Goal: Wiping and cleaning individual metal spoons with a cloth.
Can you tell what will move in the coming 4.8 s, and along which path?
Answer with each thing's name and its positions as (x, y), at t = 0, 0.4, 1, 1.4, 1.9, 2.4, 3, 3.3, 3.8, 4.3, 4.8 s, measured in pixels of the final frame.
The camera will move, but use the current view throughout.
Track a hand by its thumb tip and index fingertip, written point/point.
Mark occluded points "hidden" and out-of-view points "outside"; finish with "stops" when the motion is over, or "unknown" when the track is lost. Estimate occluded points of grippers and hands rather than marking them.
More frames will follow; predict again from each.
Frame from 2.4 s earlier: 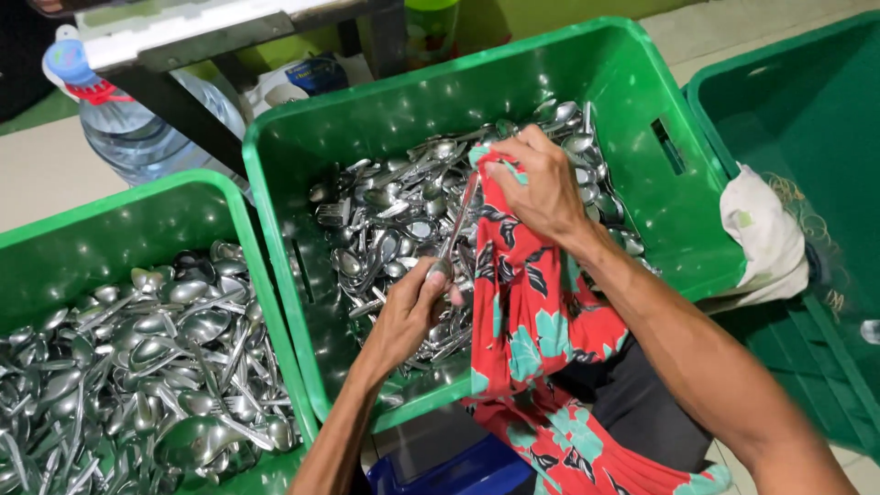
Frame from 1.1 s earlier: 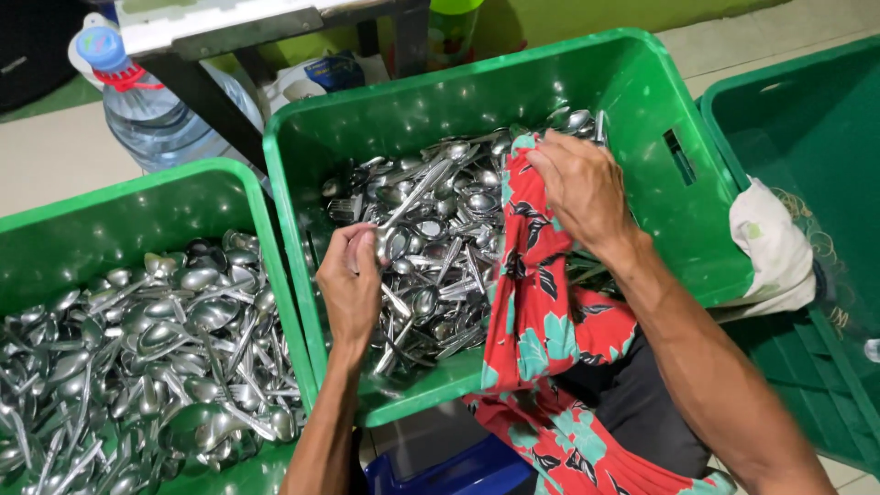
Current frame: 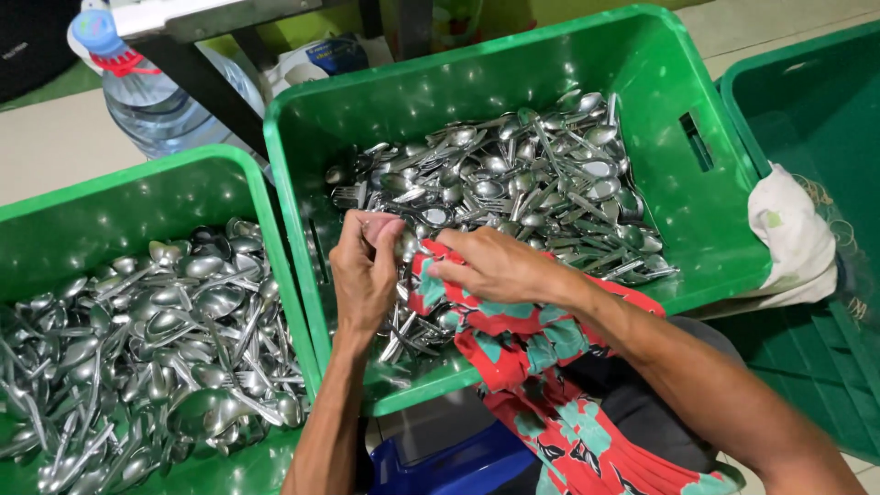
red floral cloth: (529, 351) (523, 342) (500, 343) (525, 347) (535, 350) (560, 310) (557, 315) (553, 321) (524, 342) (522, 350) (542, 328)
metal spoon: (419, 254) (414, 196) (384, 222) (438, 229) (444, 238) (112, 241) hidden hidden hidden hidden hidden
metal spoon: hidden hidden hidden hidden hidden hidden hidden (392, 201) (398, 210) (415, 235) (408, 221)
left hand: (392, 222)/(395, 224) (462, 248)/(458, 226) (399, 215)/(442, 211) (428, 239)/(448, 266) (436, 248)/(444, 243) (216, 219)/(139, 209) (417, 261)/(412, 263) (375, 196)/(375, 203) (386, 200)/(394, 207) (384, 199)/(384, 206) (357, 194)/(361, 200)
right hand: (437, 264)/(443, 265) (453, 228)/(454, 238) (428, 268)/(432, 269) (448, 230)/(435, 219) (455, 230)/(445, 222) (575, 129)/(565, 120) (543, 158)/(541, 147) (535, 167)/(529, 146) (425, 230)/(421, 215) (470, 254)/(482, 265) (524, 192)/(525, 203)

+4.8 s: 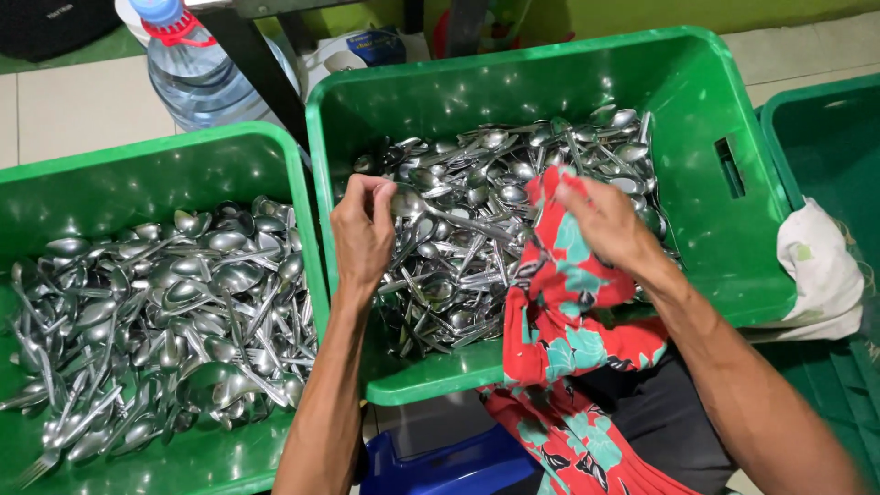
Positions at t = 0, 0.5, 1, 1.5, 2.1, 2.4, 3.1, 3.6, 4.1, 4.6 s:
red floral cloth: (564, 337) (542, 360) (540, 358) (554, 340) (557, 345) (557, 347) (556, 333) (554, 341) (559, 348) (558, 352)
metal spoon: (443, 216) (447, 221) (436, 208) (487, 211) (488, 215) (485, 211) (458, 193) (466, 204) (476, 217) (484, 219)
left hand: (396, 183)/(399, 189) (429, 199)/(426, 202) (459, 215)/(476, 213) (462, 224)/(485, 241) (466, 232)/(490, 254) (474, 237)/(487, 243) (458, 221)/(478, 224) (478, 228)/(491, 235) (491, 240)/(498, 255) (484, 245)/(469, 250)
right hand: (560, 199)/(559, 211) (474, 270)/(489, 282) (483, 247)/(491, 275) (506, 210)/(500, 203) (522, 175)/(516, 172) (495, 200)/(499, 198) (556, 164)/(553, 174) (534, 198)/(521, 193) (511, 202)/(476, 204) (493, 227)/(497, 216)

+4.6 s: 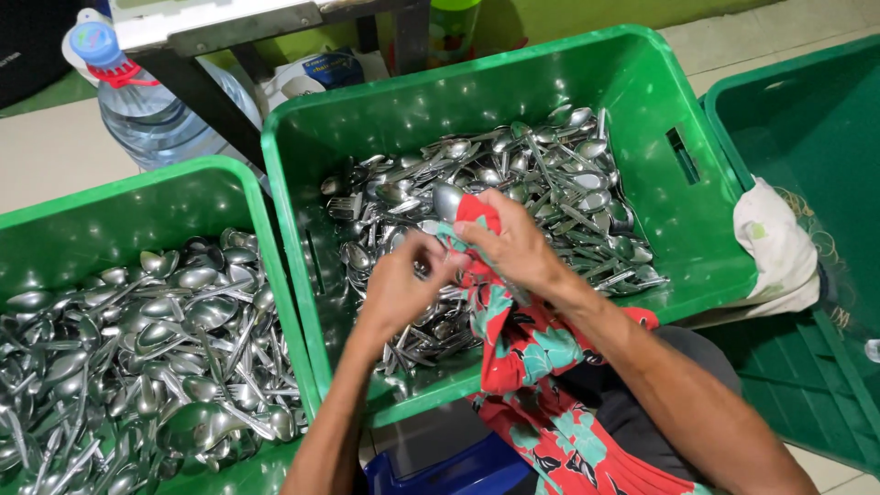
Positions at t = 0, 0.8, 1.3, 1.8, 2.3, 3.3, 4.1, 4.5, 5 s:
red floral cloth: (533, 351) (527, 361) (537, 365) (534, 367) (547, 316) (555, 306) (531, 329) (527, 336) (531, 329)
metal spoon: (448, 227) (400, 245) (430, 243) (432, 252) (170, 216) hidden hidden hidden hidden
metal spoon: hidden hidden hidden hidden hidden (426, 222) (475, 215) (456, 219) (464, 219)
left hand: (450, 253)/(437, 259) (363, 209)/(407, 199) (439, 257)/(446, 286) (431, 258)/(440, 235) (178, 219)/(109, 236) (424, 238)/(417, 233) (450, 247)/(457, 235) (445, 246)/(461, 257) (436, 250)/(460, 257)
right hand: (457, 234)/(462, 222) (424, 270)/(424, 257) (435, 253)/(424, 225) (438, 250)/(436, 242) (566, 127)/(565, 128) (612, 112)/(618, 165) (504, 174)/(505, 157) (495, 190)/(494, 175) (504, 153)/(516, 145)

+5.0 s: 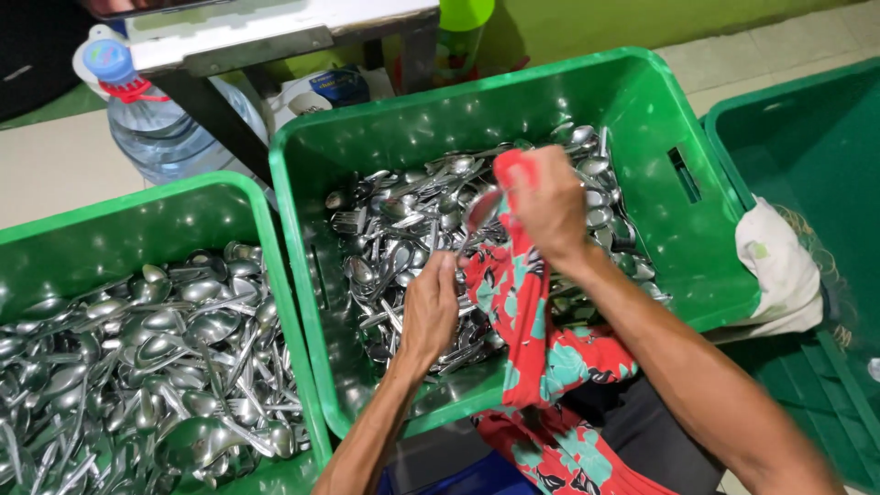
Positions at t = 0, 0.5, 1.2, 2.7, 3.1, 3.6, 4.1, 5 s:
red floral cloth: (536, 344) (537, 359) (528, 350) (527, 370) (525, 379) (535, 376) (523, 370) (525, 364)
metal spoon: (470, 234) (461, 243) (450, 213) (386, 281) (402, 257) (439, 266) (445, 255) (430, 258)
left hand: (443, 264)/(466, 271) (450, 259)/(466, 266) (447, 253)/(460, 260) (348, 226)/(370, 217) (377, 216)/(400, 209) (438, 251)/(457, 297) (429, 259)/(443, 235) (413, 227)/(425, 199)
right hand: (509, 169)/(521, 162) (457, 215)/(450, 199) (518, 201)/(494, 202) (413, 329)/(414, 325) (433, 298)/(427, 305) (445, 245)/(434, 209) (452, 233)/(450, 222) (469, 215)/(444, 217)

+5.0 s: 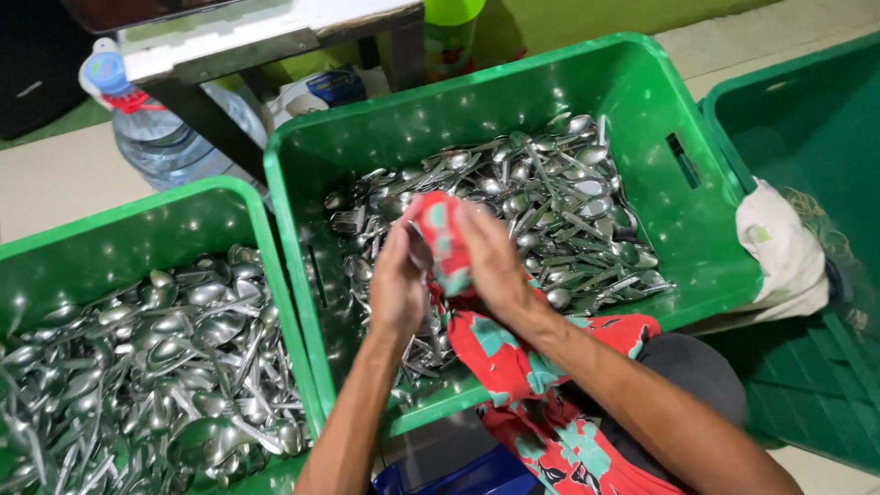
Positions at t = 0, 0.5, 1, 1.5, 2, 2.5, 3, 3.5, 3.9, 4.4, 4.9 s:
red floral cloth: (523, 357) (534, 369) (531, 368) (535, 360) (522, 360) (522, 338) (549, 315) (514, 291) (665, 262) (592, 318) (530, 350)
metal spoon: (424, 254) (381, 250) (363, 268) (365, 228) (441, 227) (280, 232) hidden hidden hidden hidden hidden
left hand: (404, 225)/(416, 195) (350, 231)/(380, 207) (320, 228)/(349, 215) (360, 219)/(397, 246) (434, 254)/(435, 233) (292, 230)/(307, 235) (485, 248)/(511, 262) (391, 12)/(437, 66) (623, 403)/(572, 318) (566, 426)/(544, 335) (484, 300)/(498, 320)
right hand: (458, 210)/(435, 213) (402, 280)/(390, 274) (385, 323)/(406, 269) (420, 263)/(432, 246) (460, 208)/(465, 191) (524, 139)/(527, 186) (729, 114)/(663, 124) (543, 291)/(490, 252) (836, 78)/(871, 20) (683, 126)/(678, 106) (604, 158)/(606, 156)

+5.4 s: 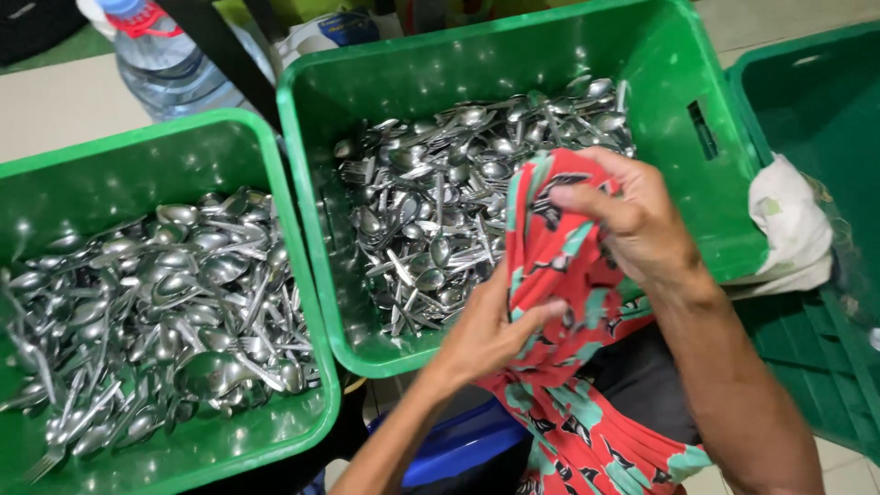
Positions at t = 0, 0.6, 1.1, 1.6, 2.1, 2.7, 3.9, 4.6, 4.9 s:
red floral cloth: (564, 309) (593, 286) (588, 275) (581, 283) (555, 312) (557, 313) (566, 314) (542, 318) (524, 320)
metal spoon: hidden hidden hidden (444, 172) (458, 209) (460, 210) (474, 199) (449, 194) (434, 210)
left hand: (566, 316)/(554, 270) (430, 227)/(422, 243) (433, 224)/(436, 214) (435, 199)/(444, 206) (453, 215)/(463, 229) (450, 219)/(467, 235) (459, 229)/(464, 234) (451, 196)/(436, 164) (423, 191)/(444, 165)
right hand: (556, 201)/(552, 170) (592, 146)/(621, 179) (596, 137)/(577, 156) (552, 152)/(550, 126) (480, 196)/(478, 179) (484, 187)/(472, 167) (515, 164)/(505, 138) (462, 198)/(485, 187) (448, 219)/(447, 168)

